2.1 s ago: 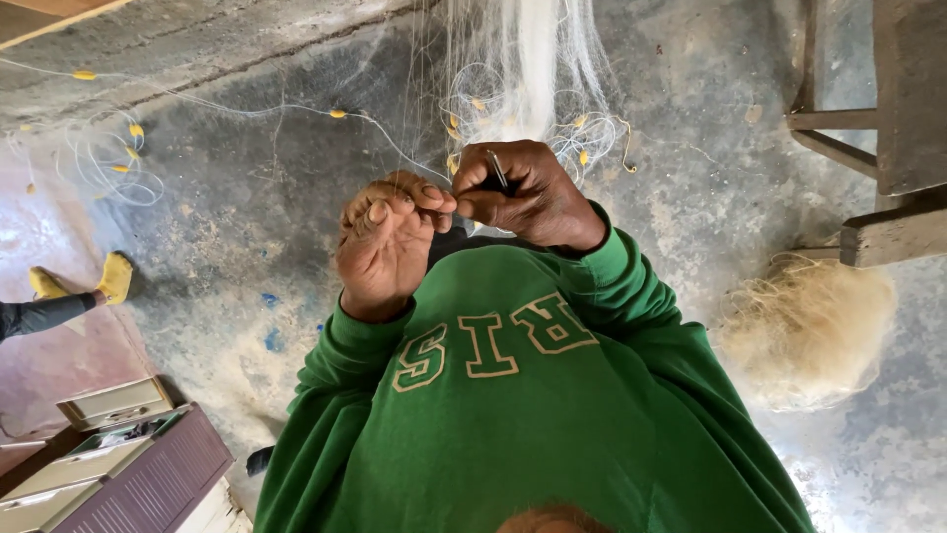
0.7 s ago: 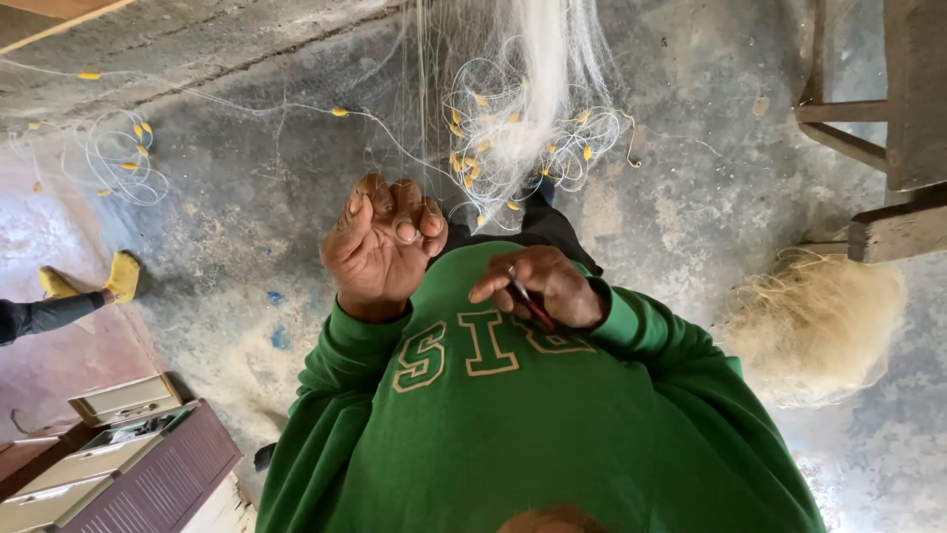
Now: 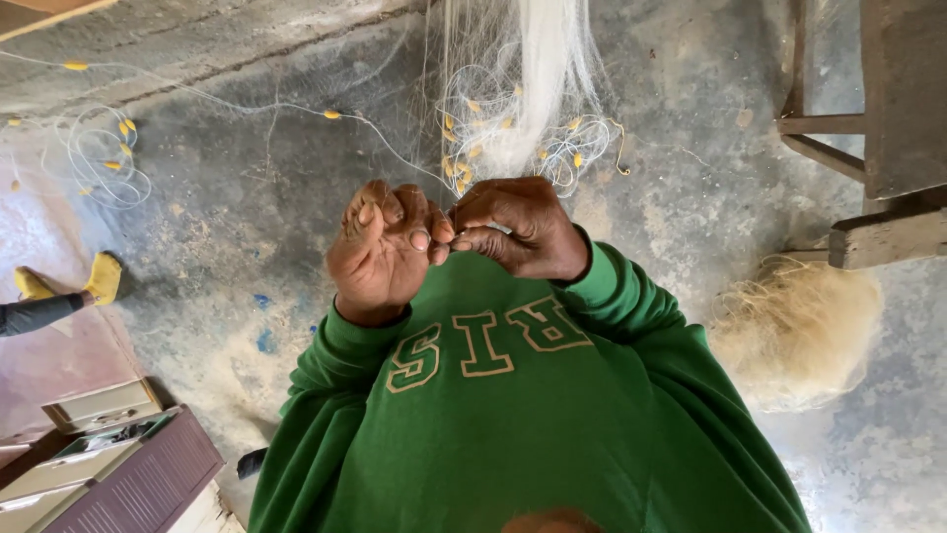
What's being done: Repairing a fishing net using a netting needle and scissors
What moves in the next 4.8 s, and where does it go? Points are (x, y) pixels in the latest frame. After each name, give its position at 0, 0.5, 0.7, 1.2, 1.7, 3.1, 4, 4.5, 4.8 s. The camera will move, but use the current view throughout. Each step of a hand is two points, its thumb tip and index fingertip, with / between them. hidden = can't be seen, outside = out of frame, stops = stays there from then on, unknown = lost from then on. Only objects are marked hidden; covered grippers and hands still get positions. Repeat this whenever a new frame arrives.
red-handled scissors: (473, 234) (463, 232) (460, 234) (487, 236) (455, 249) (484, 210) (473, 240) (463, 266) (456, 283)
white fishing net with yellow floats: (525, 92) (526, 94) (523, 95) (515, 101) (505, 112) (509, 108) (506, 120) (505, 136) (503, 136)
left hand: (367, 208)/(393, 224) (372, 197)/(394, 217) (371, 197)/(391, 216) (362, 218)/(387, 226) (360, 235)/(385, 240) (356, 241)/(381, 239) (356, 273)/(390, 257) (337, 246)/(357, 249) (332, 257)/(355, 262)
right hand: (454, 240)/(454, 239) (456, 238)/(458, 240) (459, 236)/(455, 236) (485, 240)/(473, 239) (455, 255)/(453, 244) (431, 221)/(441, 223) (422, 259)/(447, 263) (441, 308)/(438, 332) (438, 297)/(437, 290)

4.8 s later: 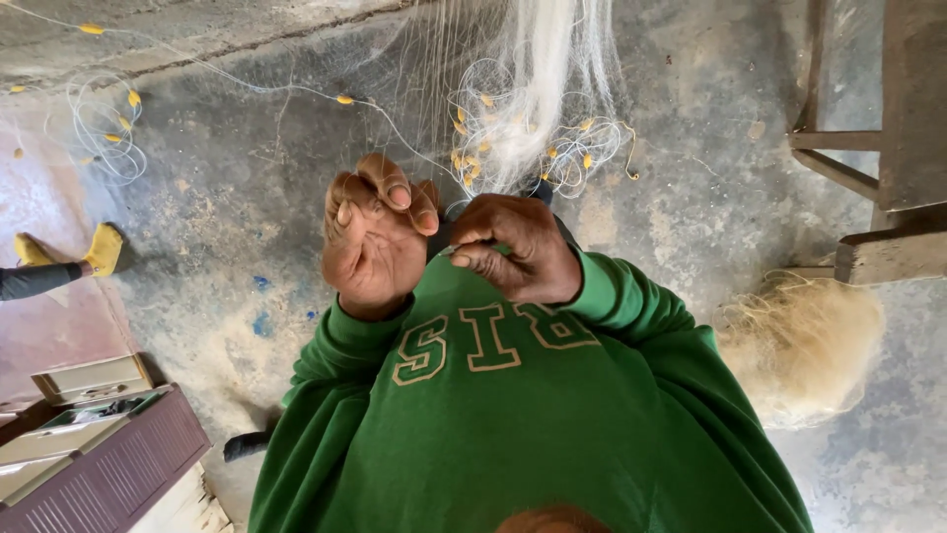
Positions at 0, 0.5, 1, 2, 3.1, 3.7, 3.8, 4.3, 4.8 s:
red-handled scissors: (471, 244) (453, 223) (437, 229) (437, 238) (495, 195) (484, 199) (482, 201) (491, 201) (462, 198)
white fishing net with yellow floats: (528, 96) (522, 88) (523, 88) (522, 94) (528, 90) (534, 89) (532, 91) (537, 81) (545, 70)
left hand: (346, 210)/(369, 217) (349, 211)/(371, 208) (348, 203)/(375, 206) (352, 216)/(380, 219) (414, 208)/(367, 212) (409, 240)/(359, 225) (399, 240)/(360, 227) (388, 220)/(358, 183) (359, 193)/(328, 177)
right hand: (451, 257)/(450, 250) (436, 233)/(440, 225) (445, 228)/(432, 224) (443, 237)/(433, 230) (437, 200)/(439, 195) (428, 210)/(423, 206) (426, 215)/(421, 210) (436, 214)/(422, 205) (445, 176)/(426, 135)

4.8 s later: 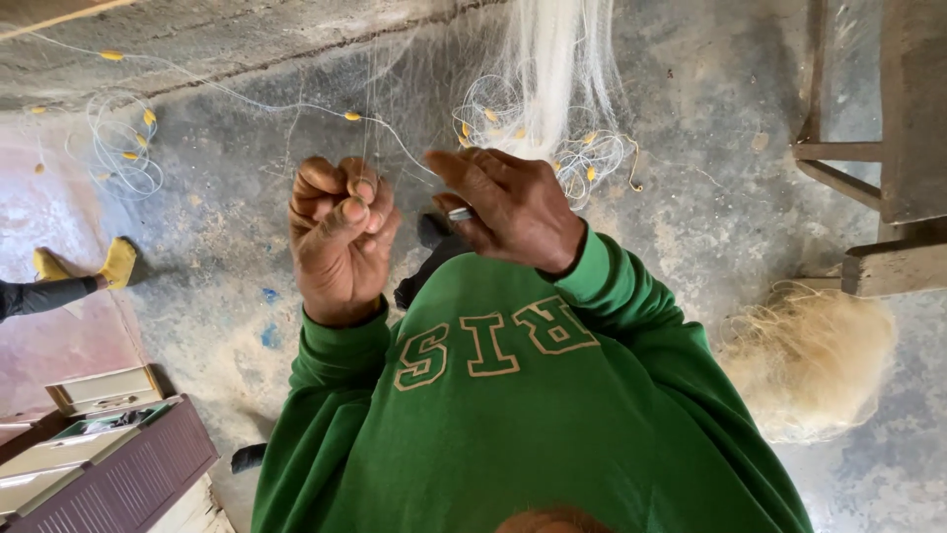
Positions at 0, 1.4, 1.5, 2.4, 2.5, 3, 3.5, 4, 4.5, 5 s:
red-handled scissors: (460, 215) (481, 281) (481, 278) (497, 202) (507, 200) (570, 256) (515, 265) (422, 267) (412, 266) (400, 265)
white fishing net with yellow floats: (539, 92) (546, 85) (541, 83) (515, 79) (519, 83) (541, 100) (527, 111) (511, 137) (503, 136) (512, 128)
left hand: (361, 210)/(332, 195) (280, 247)/(277, 196) (271, 248)/(267, 192) (350, 189)/(318, 165) (378, 191)/(343, 161) (419, 183)/(388, 153) (361, 177)/(357, 148) (361, 173)/(368, 157) (389, 154)/(392, 144) (365, 158)/(385, 144)
right hand: (444, 193)/(425, 155) (459, 262)/(441, 261) (455, 260)/(438, 260) (494, 229)/(478, 224) (510, 227)/(497, 216) (627, 229)/(558, 199) (509, 278)/(520, 293) (439, 268)/(435, 258) (369, 286)/(362, 278) (313, 269)/(301, 264)

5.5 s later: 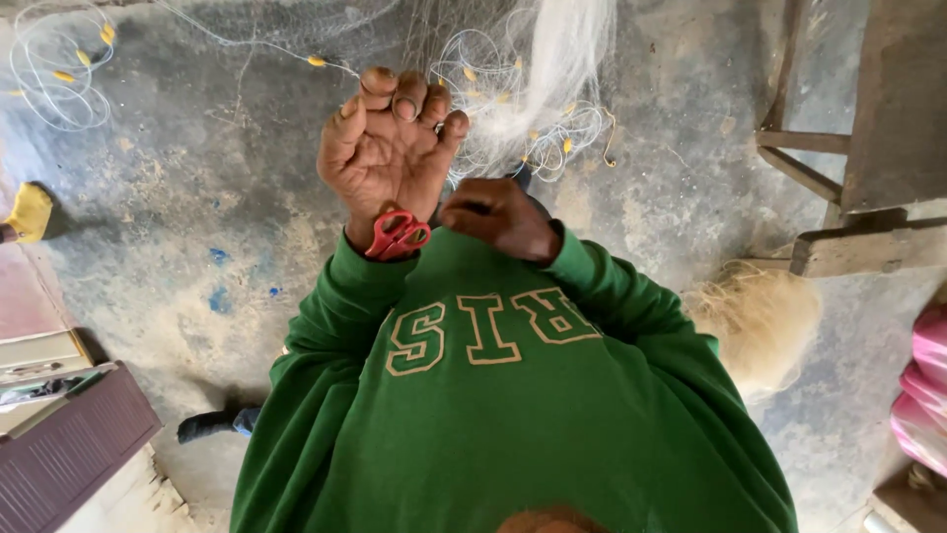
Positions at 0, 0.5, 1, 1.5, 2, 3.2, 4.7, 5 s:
red-handled scissors: (395, 234) (399, 242) (346, 268) (483, 279) (535, 288) (532, 279) (477, 246) (480, 249)
yellow netting needle: hidden (438, 208) (469, 200) (548, 166) (582, 179) (660, 175) (673, 128) (589, 177)
white fishing net with yellow floats: (543, 84) (546, 96) (522, 112) (614, 100) (651, 101) (691, 98) (623, 89) (623, 93)
left hand: (355, 109)/(385, 90) (345, 125)/(379, 106) (340, 158)/(336, 122) (517, 191)/(484, 133) (568, 197)/(537, 147) (585, 190)/(559, 147) (499, 147)/(473, 123) (503, 151)/(477, 127)
right hand: (441, 218)/(442, 221) (418, 236)/(417, 234) (480, 189)/(460, 187) (563, 177)/(529, 139) (595, 192)/(586, 134) (664, 181)/(666, 138) (657, 139)/(637, 133) (571, 191)/(569, 175)

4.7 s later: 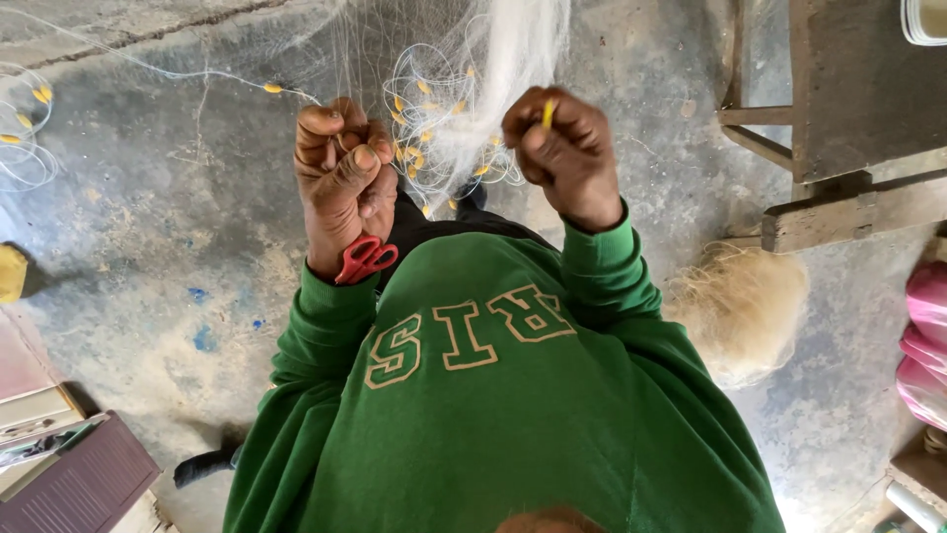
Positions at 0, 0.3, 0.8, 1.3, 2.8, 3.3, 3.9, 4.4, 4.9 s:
red-handled scissors: (364, 259) (369, 262) (386, 267) (407, 278) (396, 276) (379, 262) (400, 268) (400, 274) (387, 265)
yellow netting needle: (547, 116) (497, 175) (536, 124) (496, 113) (518, 111) (591, 53) (461, 112) (458, 108) (530, 73)
white fishing net with yellow floats: (488, 81) (490, 85) (496, 86) (510, 43) (490, 41) (466, 93) (481, 31) (434, 44) (447, 92)
left hand: (370, 155)/(337, 133) (377, 159)/(344, 138) (399, 164)/(354, 131) (471, 212)/(434, 152) (447, 202)/(411, 167) (373, 172)/(345, 133) (428, 221)/(427, 146) (398, 187)/(429, 190) (360, 166)/(392, 179)
right hand: (531, 128)/(516, 124) (479, 191)/(478, 175) (536, 142)/(498, 120) (504, 113)/(463, 143) (531, 113)/(490, 142) (602, 47)/(574, 100) (460, 99)/(427, 107) (451, 99)/(432, 83) (509, 91)/(481, 95)

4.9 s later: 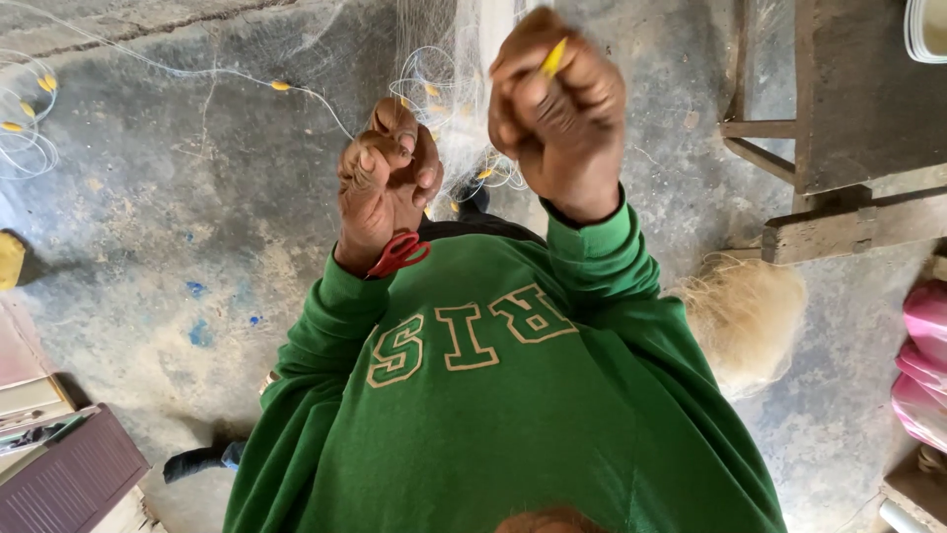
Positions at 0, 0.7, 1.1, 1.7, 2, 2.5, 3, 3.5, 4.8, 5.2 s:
red-handled scissors: (398, 253) (379, 265) (387, 285) (368, 271) (363, 256) (352, 248) (374, 258) (362, 249) (356, 265) (350, 265)
yellow netting needle: (552, 61) (674, 96) (506, 161) (545, 232) (528, 231) (499, 221) (521, 225) (539, 228) (542, 285) (548, 285)
white fishing net with yellow floats: (465, 81) (486, 88) (504, 62) (485, 41) (490, 22) (482, 3) (500, 16) (495, 7) (544, 57) (540, 62)
left hand: (375, 153)/(406, 167) (353, 165)/(346, 147) (374, 186)/(370, 157) (342, 175)/(322, 146) (330, 158)/(306, 140) (295, 181)/(286, 138) (352, 143)/(316, 159) (389, 133)/(361, 103) (399, 153)/(375, 130) (376, 147)/(376, 130)
right hand: (531, 77)/(501, 83) (638, 79)/(629, 92) (456, 182)/(456, 184) (488, 229)/(488, 236) (470, 229)/(471, 236) (445, 230)/(450, 234) (467, 231)/(468, 236) (481, 234)/(482, 242) (484, 291)/(487, 295) (488, 292)/(491, 297)

